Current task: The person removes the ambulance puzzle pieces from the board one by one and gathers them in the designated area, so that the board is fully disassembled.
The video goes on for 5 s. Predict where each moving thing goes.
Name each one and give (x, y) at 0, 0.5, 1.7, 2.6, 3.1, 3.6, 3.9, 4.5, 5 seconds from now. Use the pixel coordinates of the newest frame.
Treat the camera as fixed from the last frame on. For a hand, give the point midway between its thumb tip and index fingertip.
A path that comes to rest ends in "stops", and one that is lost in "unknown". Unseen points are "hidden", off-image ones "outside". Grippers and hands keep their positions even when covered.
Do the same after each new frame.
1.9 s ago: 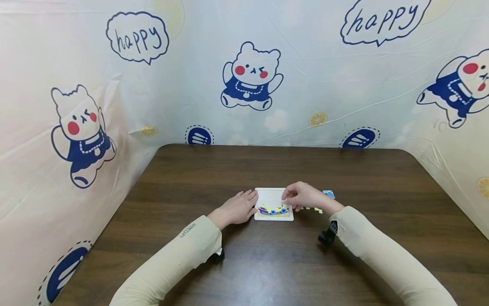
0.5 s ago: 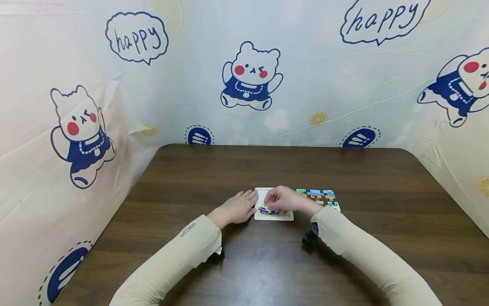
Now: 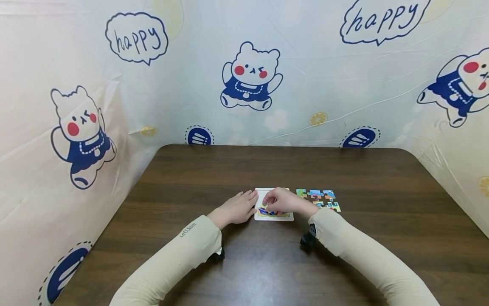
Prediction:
yellow puzzle piece with blue stripe: (263, 211) (263, 211) (263, 210) (264, 209) (266, 208) (272, 205) (276, 204) (293, 205) (302, 211)
right hand: (259, 209) (258, 209) (258, 206) (258, 204) (260, 203) (267, 201) (272, 200) (287, 201) (298, 205)

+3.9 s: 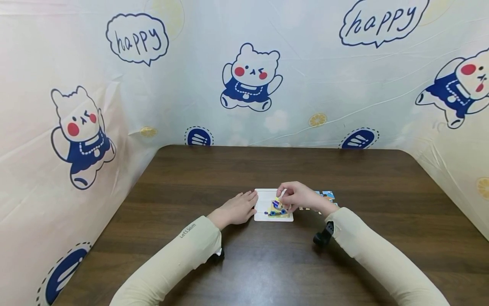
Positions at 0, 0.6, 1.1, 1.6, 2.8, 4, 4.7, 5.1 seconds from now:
yellow puzzle piece with blue stripe: (276, 205) (292, 206) (302, 212) (306, 218) stops
right hand: (272, 200) (287, 201) (298, 206) (302, 211) (304, 213) (296, 206) (285, 205) (277, 207)

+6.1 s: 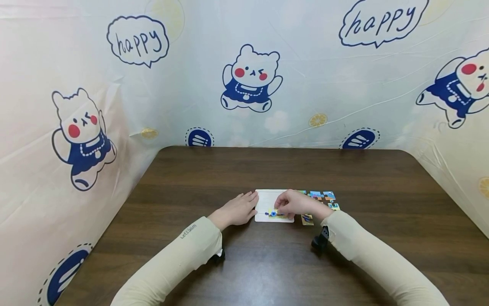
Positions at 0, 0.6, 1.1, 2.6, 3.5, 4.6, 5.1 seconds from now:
yellow edge puzzle piece with blue wheel: (274, 213) (273, 214) (273, 213) (275, 209) (286, 205) (305, 205) (313, 208)
right hand: (270, 211) (271, 211) (271, 210) (274, 207) (286, 202) (305, 203) (312, 205)

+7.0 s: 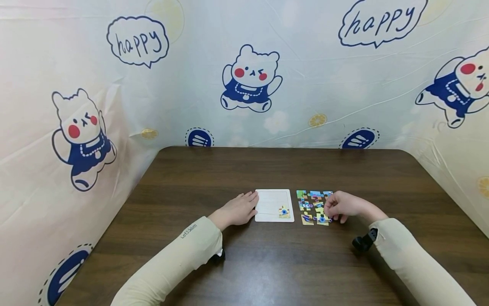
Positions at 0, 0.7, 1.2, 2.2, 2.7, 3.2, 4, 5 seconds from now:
right hand: (320, 215) (320, 217) (318, 220) (316, 213) (303, 200) (289, 200) (277, 209) (277, 209)

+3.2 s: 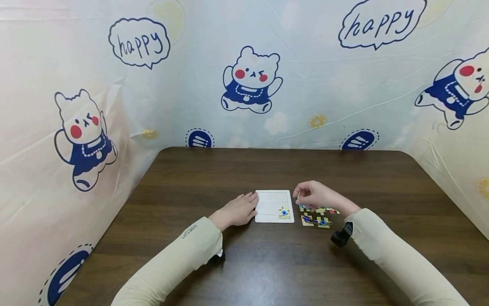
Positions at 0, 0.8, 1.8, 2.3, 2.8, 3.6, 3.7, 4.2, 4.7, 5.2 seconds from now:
yellow corner puzzle piece with blue wheel: (284, 213) (284, 213) (284, 213) (285, 213) (284, 213) (284, 212) (285, 210) (292, 207) (304, 206) (312, 207)
right hand: (289, 201) (277, 209) (277, 209) (277, 209) (277, 208) (278, 207) (279, 205) (287, 202) (298, 200) (307, 202)

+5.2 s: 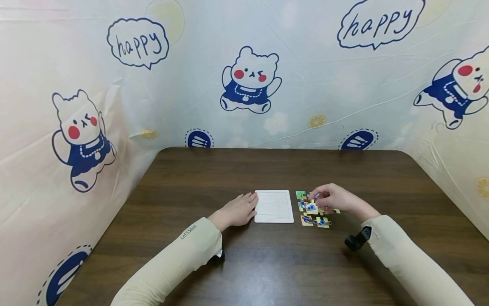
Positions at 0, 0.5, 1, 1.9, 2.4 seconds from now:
yellow corner puzzle piece with blue wheel: (312, 207) (321, 210) (331, 213) (337, 220) (339, 222)
right hand: (307, 202) (315, 203) (326, 205) (334, 213) (335, 214)

